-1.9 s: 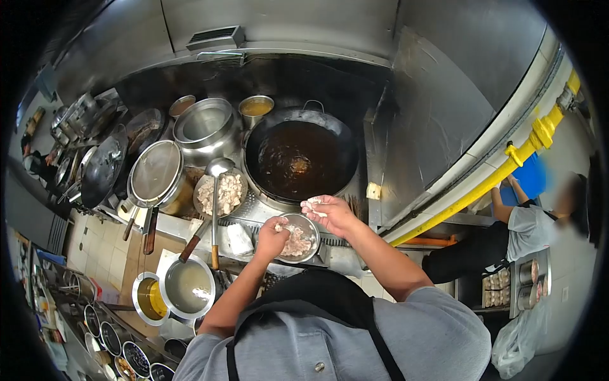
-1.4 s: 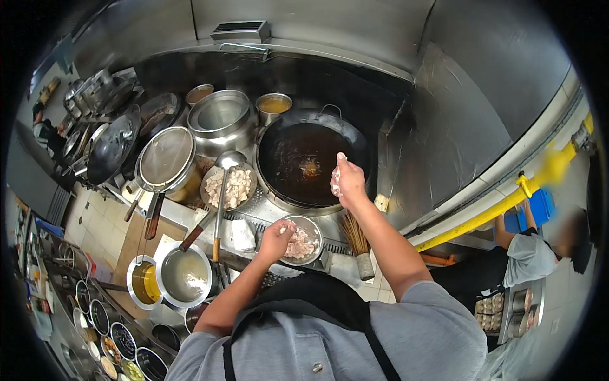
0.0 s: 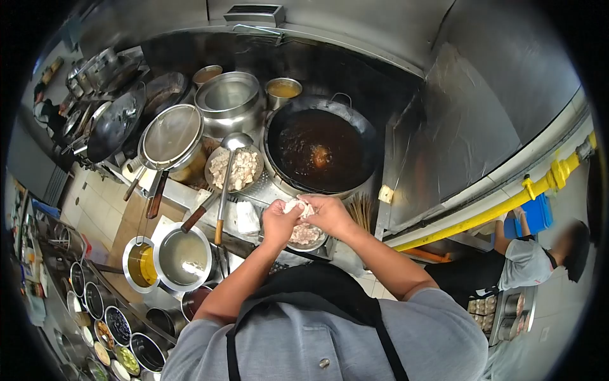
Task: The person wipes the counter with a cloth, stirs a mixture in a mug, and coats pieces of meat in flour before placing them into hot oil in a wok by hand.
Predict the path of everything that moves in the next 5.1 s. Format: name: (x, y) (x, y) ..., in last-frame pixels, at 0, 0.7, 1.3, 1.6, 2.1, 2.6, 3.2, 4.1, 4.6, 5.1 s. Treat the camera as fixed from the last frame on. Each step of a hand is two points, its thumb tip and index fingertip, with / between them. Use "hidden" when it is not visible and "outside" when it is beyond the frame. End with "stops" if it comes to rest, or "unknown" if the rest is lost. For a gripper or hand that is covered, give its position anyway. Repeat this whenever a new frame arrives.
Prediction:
handful of floured meat: (299, 207) (345, 177) (311, 164) (302, 167) (326, 163) (334, 169) hidden hidden hidden hidden
handful of floured meat: hidden hidden hidden hidden hidden hidden (294, 226) (308, 229) (344, 166) (329, 168)
left hand: (297, 204)/(296, 202) (288, 213)/(293, 213) (280, 224)/(277, 214) (281, 229)/(267, 213) (308, 213)/(295, 204) (281, 226)/(277, 219) (279, 209)/(273, 195) (304, 230)/(305, 227) (303, 239)/(303, 223) (294, 234)/(293, 214)
right hand: (308, 216)/(302, 199) (342, 167)/(344, 171) (310, 167)/(314, 158) (301, 163)/(300, 154) (325, 162)/(331, 176) (335, 166)/(338, 166) (299, 233)/(295, 229) (309, 230)/(307, 223) (339, 157)/(340, 157) (330, 169)/(333, 162)

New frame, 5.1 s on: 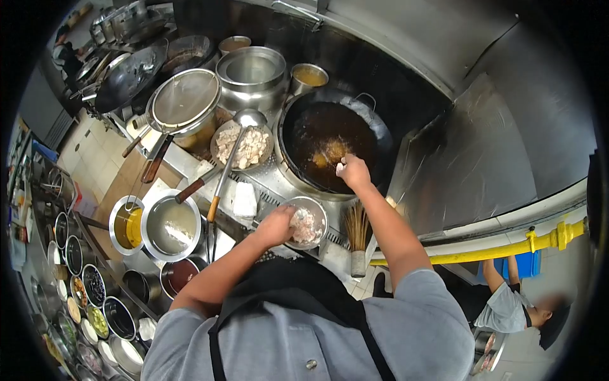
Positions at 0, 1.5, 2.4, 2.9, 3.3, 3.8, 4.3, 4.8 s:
clump of floured meat pieces: (302, 226) (302, 217) (298, 216) (297, 213) (282, 216) (279, 205) (285, 210) (298, 215)
left hand: (291, 228)/(294, 207) (305, 212)/(309, 202) (305, 215)/(306, 207) (304, 216)/(305, 209) (290, 202)/(288, 201) (284, 209)/(285, 199) (289, 215)/(289, 211) (301, 212)/(301, 208)
right hand: (341, 169)/(346, 162) (319, 209)/(313, 211) (328, 210)/(327, 200) (354, 172)/(352, 185) (351, 167)/(357, 164) (311, 226)/(311, 224) (308, 219)/(305, 215) (306, 214)/(305, 209)

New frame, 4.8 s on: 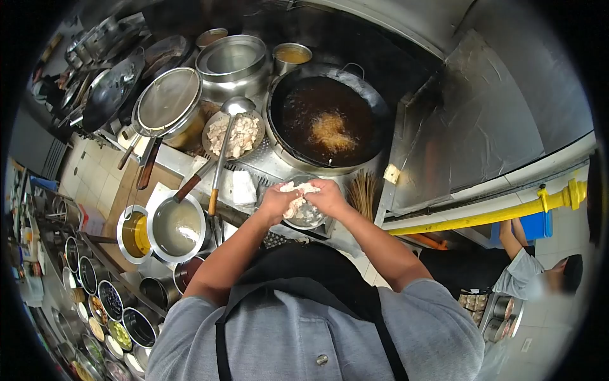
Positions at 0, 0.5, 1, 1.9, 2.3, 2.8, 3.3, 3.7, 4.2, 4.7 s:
clump of floured meat pieces: (297, 195) (288, 195) (285, 190) (292, 203) (283, 203) (288, 193) (312, 189) (309, 179) (308, 189) (301, 195)
left hand: (300, 192)/(300, 187) (292, 183)/(293, 178) (285, 177)/(293, 171) (299, 191)/(302, 191) (279, 198)/(288, 197) (291, 197)/(296, 188) (308, 192)/(318, 177) (305, 185)/(308, 175) (311, 178)/(310, 180) (306, 189)/(308, 181)
right hand: (306, 193)/(304, 188) (329, 169)/(328, 166) (321, 196)/(318, 186) (358, 99)/(355, 117) (304, 125)/(308, 113) (303, 156)/(296, 147) (327, 190)/(322, 180) (322, 185)/(313, 174) (318, 193)/(309, 177) (353, 130)/(350, 128)

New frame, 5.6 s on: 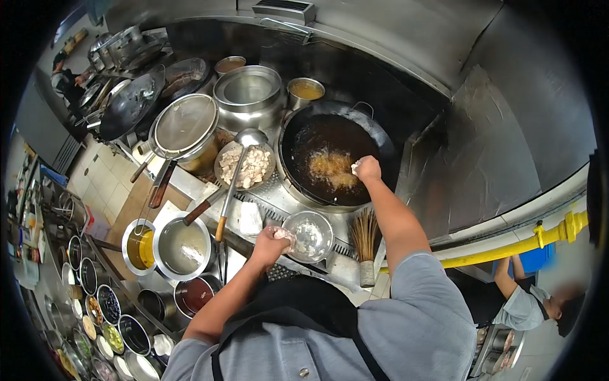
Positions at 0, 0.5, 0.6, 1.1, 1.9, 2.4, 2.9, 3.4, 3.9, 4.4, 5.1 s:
clump of floured meat pieces: (284, 237) (308, 229) (316, 230) (319, 227) (321, 220) (310, 221) (309, 224) (324, 228) (316, 241) (299, 230) (278, 225)
left hand: (287, 241)/(287, 231) (311, 224)/(315, 221) (317, 224)/(322, 223) (315, 220)/(320, 217) (316, 227)/(320, 217) (309, 228)/(317, 216) (316, 226)/(320, 219) (320, 229)/(324, 224) (318, 236)/(323, 237) (300, 219)/(306, 224) (275, 227)/(282, 215)
right hand: (356, 168)/(359, 166) (328, 216)/(324, 206) (322, 235)/(317, 221) (325, 235)/(322, 219) (332, 221)/(327, 210) (340, 224)/(334, 209) (353, 204)/(347, 195) (328, 238)/(323, 208) (354, 210)/(351, 210) (351, 171)/(349, 171) (322, 171)/(322, 168)

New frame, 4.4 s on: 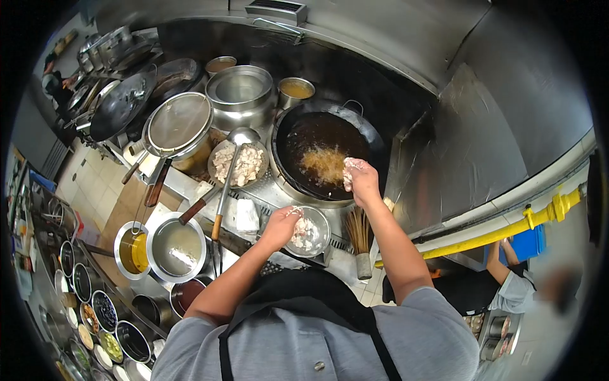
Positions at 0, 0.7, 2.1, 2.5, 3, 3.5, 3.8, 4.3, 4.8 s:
clump of floured meat pieces: (299, 223) (278, 219) (310, 211) (317, 217) (315, 200) (314, 193) (286, 205) (287, 208) (285, 211)
left hand: (299, 212)/(305, 217) (275, 220)/(281, 208) (316, 216)/(316, 211) (316, 222)/(316, 223) (312, 205)/(315, 199) (305, 205)/(308, 210) (287, 201)/(294, 204) (288, 204)/(293, 201) (281, 212)/(283, 205)
right hand: (347, 164)/(345, 164) (316, 167)/(316, 164) (316, 207)/(317, 201) (325, 222)/(323, 216) (321, 200)/(318, 198) (327, 185)/(326, 179) (345, 160)/(342, 158) (353, 148)/(356, 157) (351, 173)/(352, 168)

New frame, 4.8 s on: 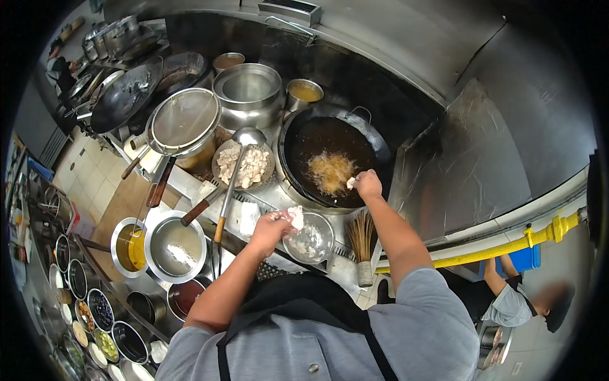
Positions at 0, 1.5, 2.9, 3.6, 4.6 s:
small steel bowl: (308, 238) (308, 238) (308, 238) (308, 238) (363, 285)
clump of floured meat pieces: (293, 218) (272, 211) (325, 224) (370, 170) hidden
left hand: (289, 220)/(290, 212) (266, 198)/(276, 200) (298, 237)/(299, 205) (282, 259)/(280, 255) (342, 279)/(341, 280)
right hand: (358, 182)/(359, 176) (313, 170)/(312, 169) (325, 224)/(323, 215) (366, 172)/(367, 167) (364, 376)/(362, 378)

